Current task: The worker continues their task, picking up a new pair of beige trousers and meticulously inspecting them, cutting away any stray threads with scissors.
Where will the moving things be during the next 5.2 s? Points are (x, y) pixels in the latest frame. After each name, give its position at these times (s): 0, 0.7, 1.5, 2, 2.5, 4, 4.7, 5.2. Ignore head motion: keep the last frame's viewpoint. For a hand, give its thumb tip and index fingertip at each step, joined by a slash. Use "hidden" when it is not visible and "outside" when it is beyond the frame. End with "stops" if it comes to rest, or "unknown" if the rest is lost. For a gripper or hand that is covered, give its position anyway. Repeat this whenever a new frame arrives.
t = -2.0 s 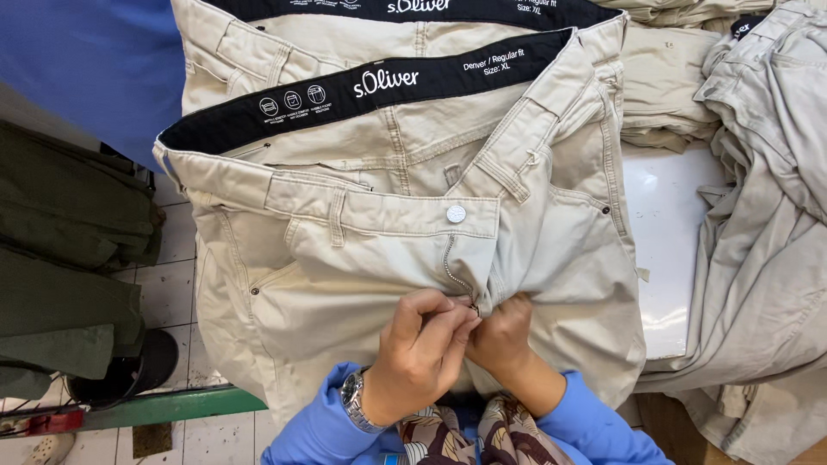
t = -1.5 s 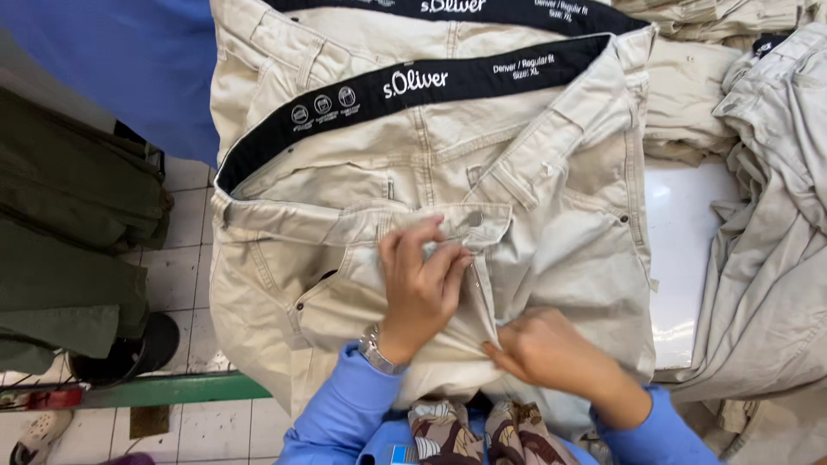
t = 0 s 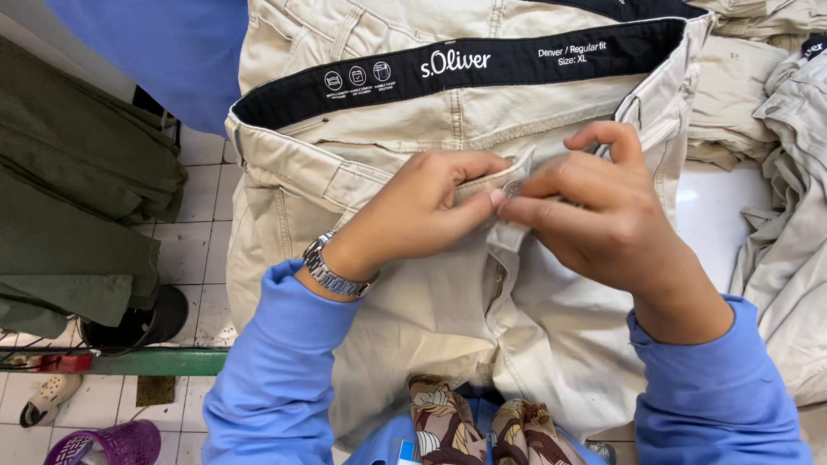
beige trousers, size XL: (465, 258) (455, 264) (466, 263) (460, 270) (450, 261) (463, 238) (457, 243) (457, 243)
left hand: (501, 202)/(513, 183) (481, 193)/(471, 199) (457, 234)/(457, 195) (474, 193)/(471, 192) (453, 199)/(462, 198) (596, 91)/(580, 80) (241, 152)/(213, 126) (277, 274)/(267, 262)
right hand: (531, 199)/(510, 214) (493, 239)/(508, 233) unknown

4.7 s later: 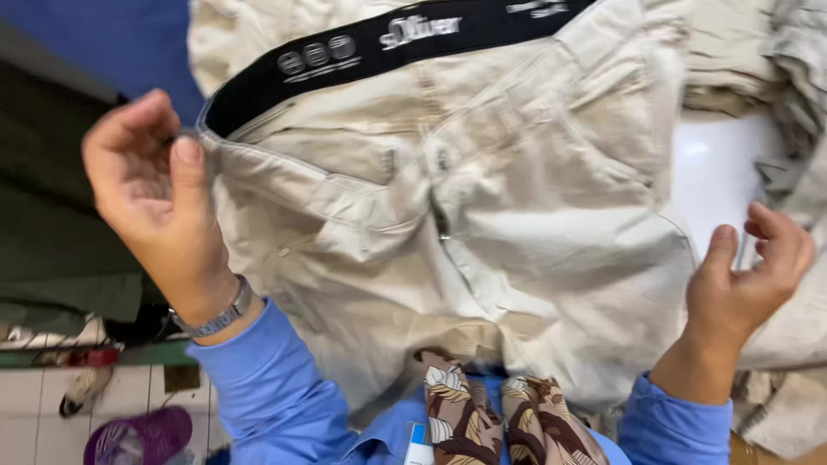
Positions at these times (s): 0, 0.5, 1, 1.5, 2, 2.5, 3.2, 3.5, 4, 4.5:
beige trousers, size XL: (446, 226) (446, 226) (446, 226) (408, 186) (428, 170) (443, 166) (433, 178) (428, 181) (422, 187) (449, 229)
green thread snips on a black cord: hidden hidden hidden outside (787, 270) (766, 284) (764, 285) (759, 287) (763, 303) (653, 255)
left hand: (196, 149)/(163, 123) (266, 270)/(254, 258) (406, 261)/(390, 249) (667, 174)/(662, 178) (707, 235)/(716, 225) (757, 238)/(755, 223) (758, 233)/(756, 227) (758, 234)/(762, 231) (761, 232)/(774, 232) (213, 223)/(178, 211)
right hand: (718, 238)/(737, 219) (567, 430)/(541, 434) (570, 448)/(570, 457) outside/(671, 456) (732, 274)/(757, 261) (759, 307)/(756, 252) (760, 301)/(756, 254) (758, 305)/(755, 260) (757, 315)/(749, 283) (618, 274)/(602, 245)

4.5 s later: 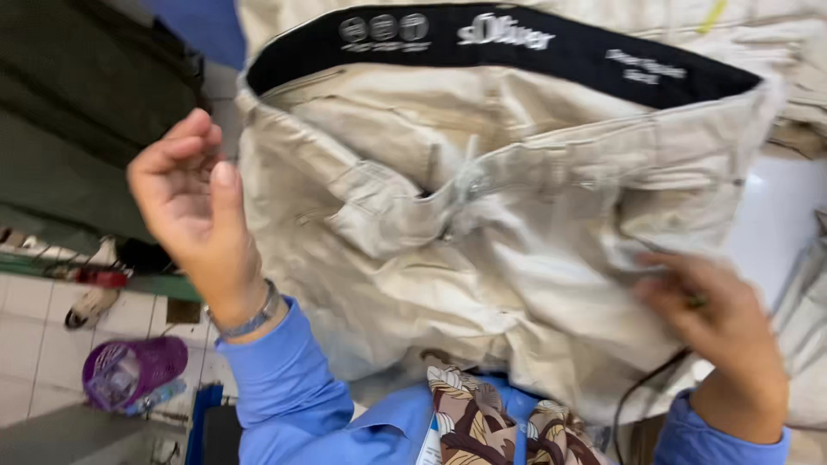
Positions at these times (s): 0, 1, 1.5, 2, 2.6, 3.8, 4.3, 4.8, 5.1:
beige trousers, size XL: (478, 226) (432, 233) (509, 216) (487, 302) (463, 317) (541, 316) (518, 300) (529, 182) (514, 158)
green thread snips on a black cord: (695, 300) (478, 66) (656, 232) (815, 379) (711, 352) hidden (730, 335) outside (716, 233)
left hand: (239, 183)/(205, 163) (331, 344)/(324, 374) (221, 186)/(204, 164) (254, 344)/(259, 340) (290, 295)/(282, 276) (295, 390)/(320, 392) (303, 351)/(306, 298) outside (436, 72)/outside
right hand: (651, 311)/(640, 277) (449, 79)/(455, 57) (718, 64)/(739, 45) (767, 335)/(769, 337) (664, 342)/(712, 298) (736, 272)/(747, 281) (700, 331)/(728, 305) outside (665, 229)/(696, 188)

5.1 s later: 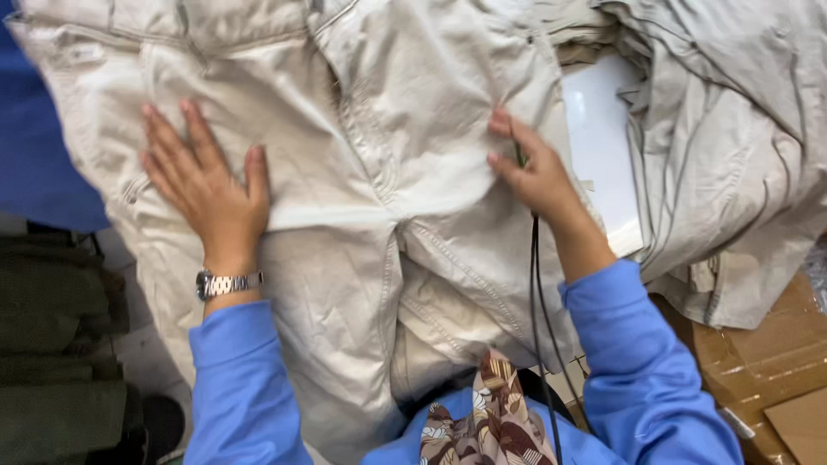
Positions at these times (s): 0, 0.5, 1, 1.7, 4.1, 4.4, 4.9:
beige trousers, size XL: (368, 181) (236, 404) stops
beige trousers, size L: (724, 129) (724, 129) (732, 49) (741, 276) hidden (424, 236) (437, 276)
green thread snips on a black cord: (519, 149) hidden hidden hidden hidden (546, 417) (495, 388)
left hand: (247, 152)/(178, 111) (296, 231)/(260, 207) (607, 271)/(598, 245) (659, 349)/(693, 318) unknown
right hand: (488, 166)/(488, 128) (667, 362)/(693, 345) (747, 104)/(738, 87) outside (532, 423)/(522, 417) (564, 430)/(544, 423) (475, 394)/(467, 373)

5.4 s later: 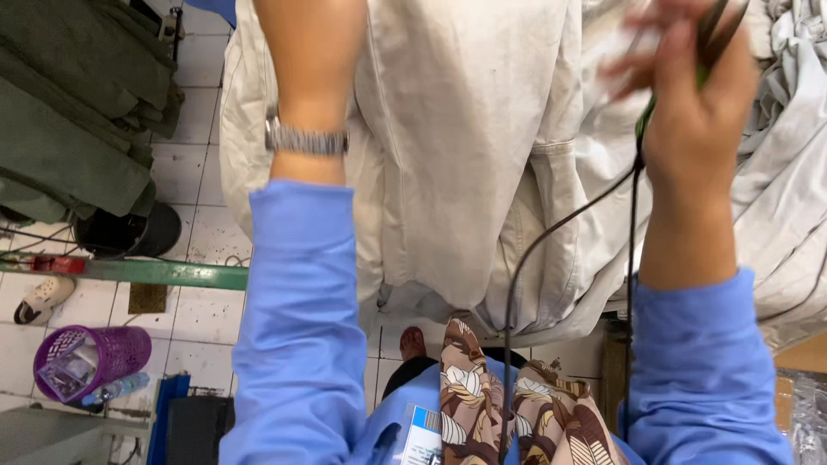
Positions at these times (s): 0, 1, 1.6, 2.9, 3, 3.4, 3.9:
beige trousers, size L: (497, 179) (501, 160) (495, 145) (493, 148) (487, 146) (456, 142) (463, 136)
green thread snips on a black cord: (704, 52) (549, 310) (556, 321) (584, 274) (594, 291) (562, 285) hidden
right hand: (662, 51)/(665, 27) (490, 318)/(516, 277) (533, 282)/(528, 288) (553, 279)/(560, 270) (552, 273)/(564, 283) (541, 290)/(566, 278) unknown

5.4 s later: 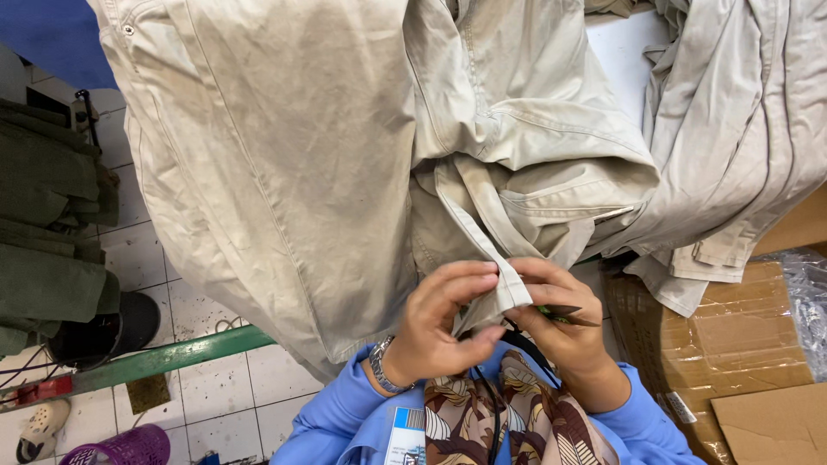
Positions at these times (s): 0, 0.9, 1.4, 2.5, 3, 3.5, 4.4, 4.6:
beige trousers, size L: (407, 129) (408, 131) (415, 130) (422, 141) (422, 125) (435, 129) (407, 107) (412, 111)
green thread snips on a black cord: (562, 314) (582, 340) (589, 290) (690, 328) (671, 190) (652, 48) outside outside
left hand: (500, 325)/(491, 285) (506, 335)/(492, 292) (389, 273)/(389, 268) (414, 297)/(429, 259) (300, 203)/(261, 183) (148, 346)/(110, 348) outside (150, 92)/(149, 90)
right hand: (504, 313)/(510, 308) (559, 276)/(558, 279) (557, 291)/(555, 313) (663, 311)/(675, 314) (596, 233)/(619, 197) (610, 56)/(619, 40) outside outside

